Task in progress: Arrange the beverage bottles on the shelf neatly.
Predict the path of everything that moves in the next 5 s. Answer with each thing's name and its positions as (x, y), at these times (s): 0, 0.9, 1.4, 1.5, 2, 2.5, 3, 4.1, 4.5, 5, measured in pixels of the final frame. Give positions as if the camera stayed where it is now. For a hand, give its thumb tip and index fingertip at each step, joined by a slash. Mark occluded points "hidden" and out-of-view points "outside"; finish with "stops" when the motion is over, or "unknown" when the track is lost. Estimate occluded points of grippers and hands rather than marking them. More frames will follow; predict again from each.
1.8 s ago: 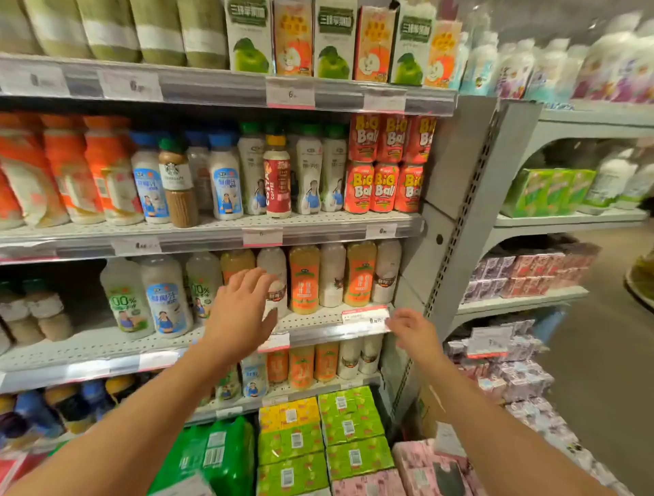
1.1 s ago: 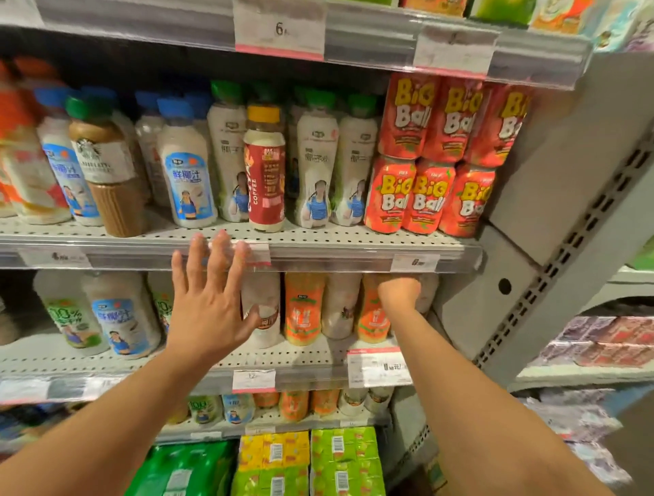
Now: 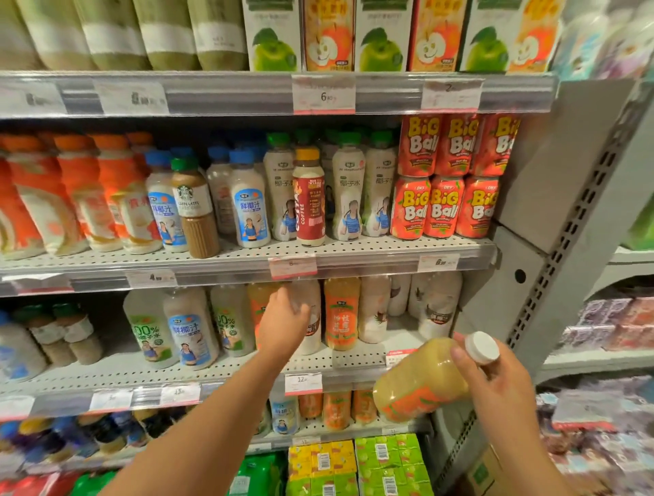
mango juice bottle with orange label: (429, 378) (368, 344) (305, 331) (301, 333) (305, 336) (300, 323) (302, 316) (312, 315) stops
white coconut milk bottle with dark label: (307, 315) (291, 363) (220, 422) (221, 422) (233, 422) (226, 424) (248, 413) (371, 383) (389, 382) (414, 337)
left hand: (304, 303)/(295, 302) (295, 333)/(280, 324) (229, 376)/(204, 360) (230, 379)/(206, 363) (240, 381)/(217, 368) (236, 384)/(211, 368) (258, 372)/(236, 355) (280, 298)/(265, 307) (276, 304)/(261, 299) (300, 319)/(300, 297)
right hand: (455, 351)/(458, 339) (383, 316)/(390, 306) (301, 292)/(315, 290) (293, 293)/(308, 290) (293, 285)/(314, 295) (287, 316)/(315, 307) (299, 307)/(315, 311) (354, 393)/(377, 349) (371, 388)/(394, 347) (403, 331)/(429, 310)

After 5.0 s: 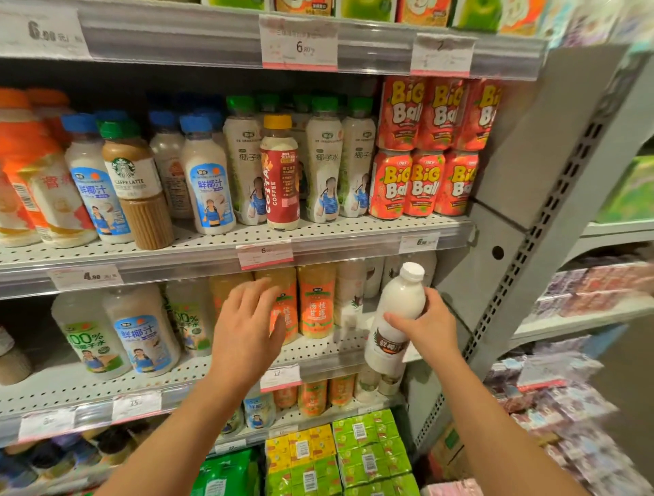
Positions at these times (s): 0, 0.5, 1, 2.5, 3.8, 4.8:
white coconut milk bottle with dark label: (395, 320) (389, 304) (387, 294) (378, 301) (385, 305) (385, 305)
left hand: (277, 312)/(275, 288) (293, 294)/(283, 250) (292, 290)/(284, 248) (293, 291)/(284, 249) (293, 295)/(285, 248) (242, 290)/(236, 242)
right hand: (386, 316)/(411, 292) (383, 302)/(403, 278) (389, 293)/(411, 286) (343, 270)/(364, 281) (381, 284)/(379, 278) (274, 145)/(285, 125)

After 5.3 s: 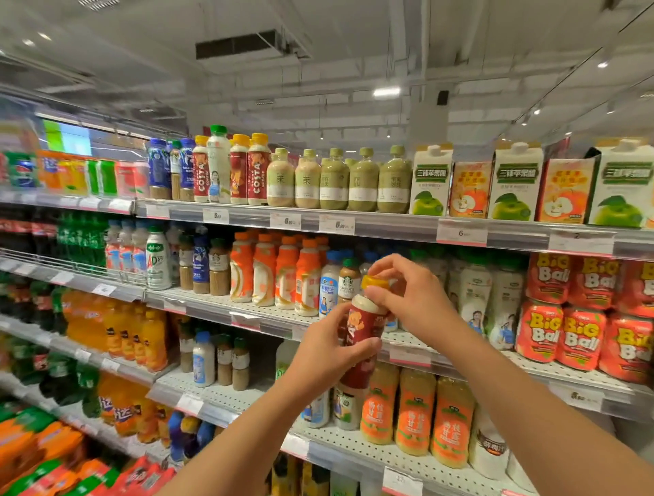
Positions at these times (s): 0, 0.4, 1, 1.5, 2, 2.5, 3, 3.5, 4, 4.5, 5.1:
Costa coffee bottle with yellow cap: (364, 335) (232, 279) (146, 204) (137, 203) (177, 175) (208, 169) (211, 169) (215, 169) (217, 169) (217, 169) hidden
coconut water bottle with green cap: (218, 165) (218, 165) (215, 167) (206, 163) (245, 223) (253, 243) (251, 237) (250, 240) (273, 277) (408, 335) (443, 306)
left hand: (382, 344)/(366, 310) (245, 280)/(242, 259) (157, 202)/(152, 190) (147, 197)/(139, 184) (190, 172)/(175, 164) (218, 162)/(204, 157) (216, 190)/(202, 177) (221, 192)/(209, 195) (235, 247)/(233, 243) (332, 341)/(332, 325) (337, 343)/(338, 332)
right hand: (364, 289)/(369, 276) (256, 218)/(258, 218) (198, 139)/(212, 116) (189, 129)/(196, 113) (230, 172)/(237, 160) (243, 199)/(252, 188) (237, 194)/(254, 186) (237, 192)/(255, 185) (268, 231)/(279, 224) (402, 291)/(410, 282) (433, 265)/(444, 254)

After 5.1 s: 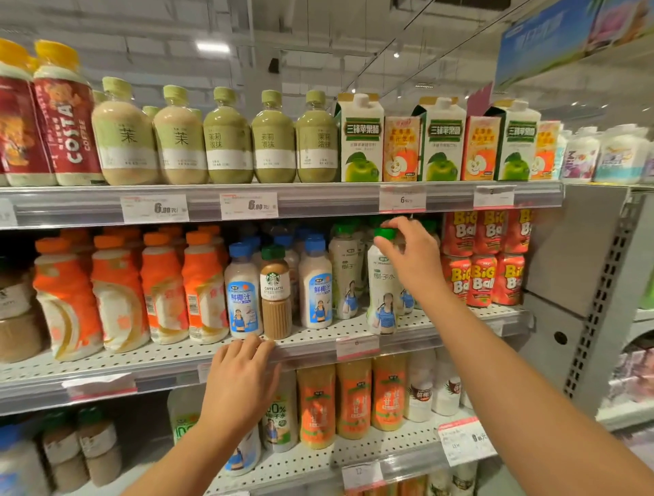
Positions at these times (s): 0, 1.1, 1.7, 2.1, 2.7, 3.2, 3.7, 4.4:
coconut water bottle with green cap: (383, 282) (374, 272) stops
left hand: (277, 366)/(270, 350) (329, 280)/(330, 267) (355, 232)/(342, 220) (356, 232)/(346, 221) (384, 232)/(370, 216) (377, 234)/(370, 215) (355, 249)/(348, 225) (303, 264)/(304, 240)
right hand: (376, 240)/(383, 225) (368, 305)/(387, 307) (365, 305)/(387, 308) (371, 309)/(385, 306) (370, 303)/(383, 308) (368, 302)/(384, 301) (370, 299)/(385, 292) (374, 302)/(384, 294)

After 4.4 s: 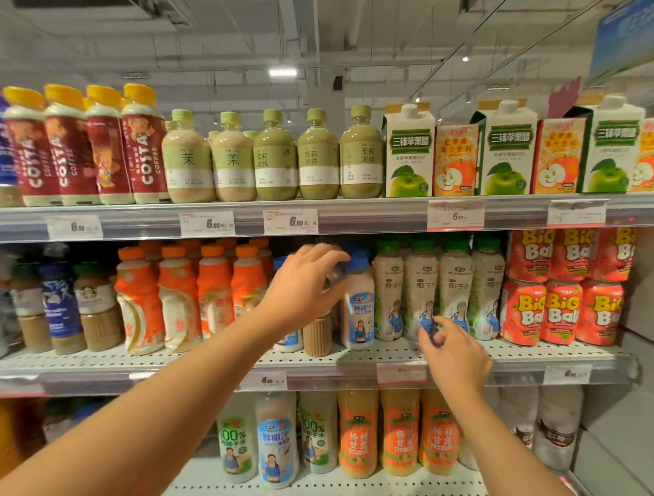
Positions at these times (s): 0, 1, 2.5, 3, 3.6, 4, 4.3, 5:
Starbucks latte bottle with green cap: (318, 325) (305, 316) outside outside (67, 461) (82, 460) (84, 456) (101, 441)
small coconut milk bottle with blue cap: hidden (55, 458) (58, 451) (64, 480) outside outside outside outside
left hand: (342, 283)/(345, 257) (241, 385)/(236, 357) outside outside (73, 461)/(78, 437) (84, 490)/(65, 468) (88, 484)/(74, 478) (101, 465)/(86, 470)
right hand: (422, 327)/(435, 318) (299, 287)/(312, 269) (59, 433)/(80, 400) (85, 466)/(86, 448) (130, 494)/(123, 472) outside/(118, 471) outside/(123, 471) outside/(135, 474)

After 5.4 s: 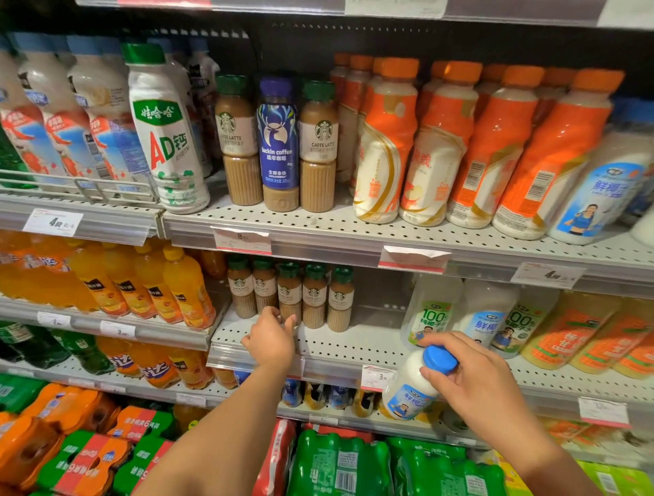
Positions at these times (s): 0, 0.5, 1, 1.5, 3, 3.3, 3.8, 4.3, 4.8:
small coconut milk bottle with blue cap: (418, 384) (567, 388) outside outside outside outside outside stops
left hand: (291, 314)/(279, 316) (434, 334)/(424, 327) (529, 281)/(513, 250) (541, 263)/(515, 254) outside outside outside outside outside
right hand: (425, 377)/(420, 354) (550, 360)/(568, 324) outside outside outside outside outside outside unknown

